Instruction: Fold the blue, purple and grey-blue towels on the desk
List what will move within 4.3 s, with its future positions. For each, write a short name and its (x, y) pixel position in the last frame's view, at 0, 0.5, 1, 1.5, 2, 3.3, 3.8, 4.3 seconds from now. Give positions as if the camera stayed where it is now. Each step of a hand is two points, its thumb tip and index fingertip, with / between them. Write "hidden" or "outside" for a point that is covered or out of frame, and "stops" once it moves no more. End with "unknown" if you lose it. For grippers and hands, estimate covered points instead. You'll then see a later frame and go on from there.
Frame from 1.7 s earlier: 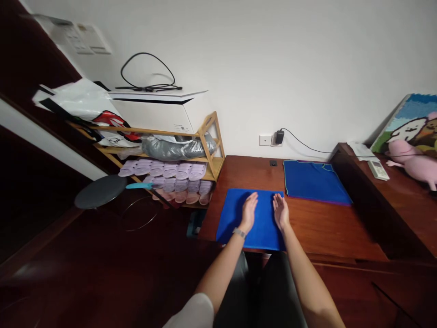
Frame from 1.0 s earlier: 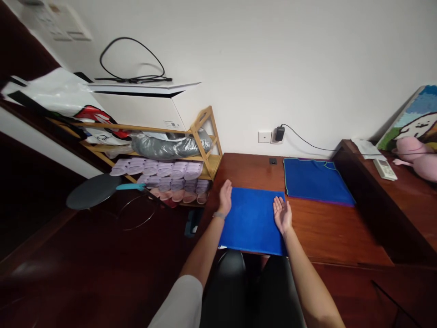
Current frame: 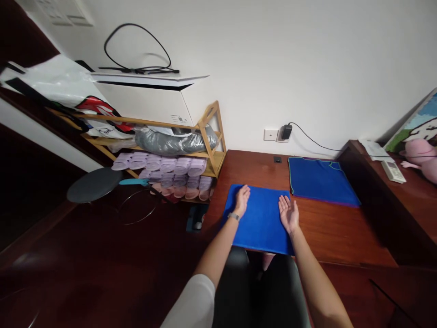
folded blue towel: (258, 219) (258, 219) (258, 219) (258, 219) (258, 219) (258, 219) (267, 240) (334, 284)
left hand: (244, 188)/(247, 184) (259, 192)/(262, 189) (244, 186)/(248, 181) (225, 184)/(228, 179) (231, 204)/(235, 200) (224, 236)/(222, 240) (228, 251)/(221, 247) (281, 213)/(274, 210)
right hand: (294, 199)/(287, 197) (294, 200)/(287, 196) (286, 194)/(281, 192) (291, 190)/(287, 188) (285, 211)/(280, 207) (290, 244)/(296, 250) (317, 268)/(315, 259) (427, 251)/(407, 235)

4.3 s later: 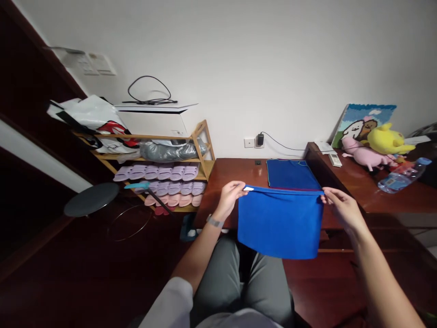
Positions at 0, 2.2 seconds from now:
left hand: (245, 183)/(243, 184) (229, 249)/(233, 252)

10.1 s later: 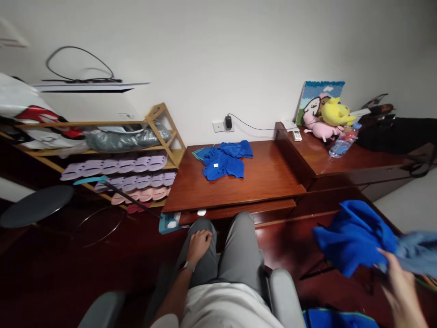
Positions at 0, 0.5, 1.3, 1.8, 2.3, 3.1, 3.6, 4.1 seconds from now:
crumpled blue towel with green trim: (224, 157) (224, 157) (224, 157) (220, 146) (218, 145) (222, 147) stops
crumpled blue towel: (355, 237) (216, 162) (216, 162) (205, 153) (200, 147) (204, 152) stops
grey-blue towel: (418, 252) (238, 157) (231, 168) (220, 158) (207, 155) (211, 164) (210, 179) (213, 197)
left hand: (208, 236)/(212, 237) (201, 239)/(206, 239) (199, 225)/(206, 221) (199, 184)/(199, 179) (198, 185)/(199, 179) (199, 185)/(200, 180) (203, 189)/(209, 188) (168, 176)/(171, 179)
right hand: (375, 245)/(384, 245) (247, 173)/(248, 173) (229, 188)/(231, 180) (216, 172)/(219, 167) (207, 164)/(206, 165) (212, 172)/(213, 172) (206, 188)/(205, 193) (250, 167)/(251, 175)

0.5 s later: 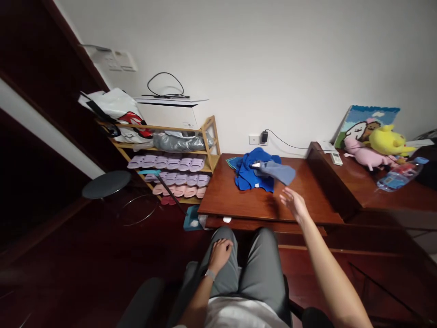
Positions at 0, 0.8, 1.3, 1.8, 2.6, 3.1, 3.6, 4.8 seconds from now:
crumpled blue towel: (254, 173) (254, 173) (241, 162) (237, 156) (239, 161) stops
grey-blue towel: (277, 171) (263, 180) (253, 168) (241, 163) (245, 172) (246, 188) (252, 207) (256, 207)
left hand: (229, 245)/(233, 247) (230, 230)/(236, 228) (232, 190)/(232, 185) (231, 191)/(232, 185) (231, 191)/(233, 186) (238, 196)/(242, 196) (216, 179)/(216, 182) (213, 207)/(208, 208)
right hand: (286, 189)/(286, 189) (260, 199)/(261, 192) (247, 181)/(249, 176) (240, 172)/(239, 173) (245, 181)/(245, 181) (242, 196)/(239, 200) (292, 185)/(290, 192) (314, 213)/(317, 217)

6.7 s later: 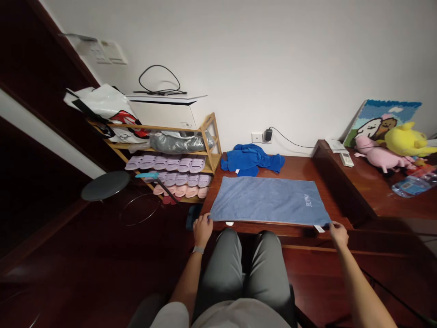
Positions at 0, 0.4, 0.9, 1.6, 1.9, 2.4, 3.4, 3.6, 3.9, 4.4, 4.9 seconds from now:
left hand: (209, 219)/(211, 215) (222, 209)/(225, 204) (223, 206)/(223, 200) (223, 194)/(222, 187) (246, 188)/(247, 183) (226, 185)/(225, 179) stops
right hand: (330, 225)/(333, 224) (311, 216)/(310, 212) (304, 214)/(304, 209) (281, 199)/(280, 195) (264, 190)/(264, 184) (296, 193)/(297, 188) (300, 190)/(302, 185) stops

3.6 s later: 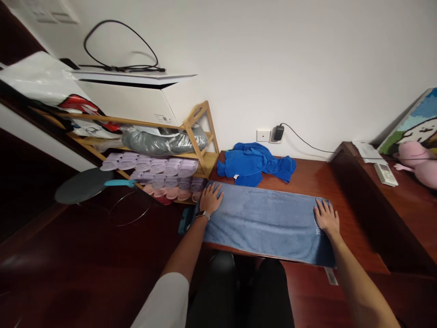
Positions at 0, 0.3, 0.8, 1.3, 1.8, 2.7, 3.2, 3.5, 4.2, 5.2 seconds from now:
left hand: (221, 193)/(220, 185) (220, 192)/(218, 184) (220, 192)/(219, 185) (223, 192)/(222, 183) (222, 191)/(221, 183) (222, 191)/(222, 183) (222, 191)/(221, 182) (221, 191)/(221, 183) (260, 201)/(263, 191) (250, 191)/(252, 184)

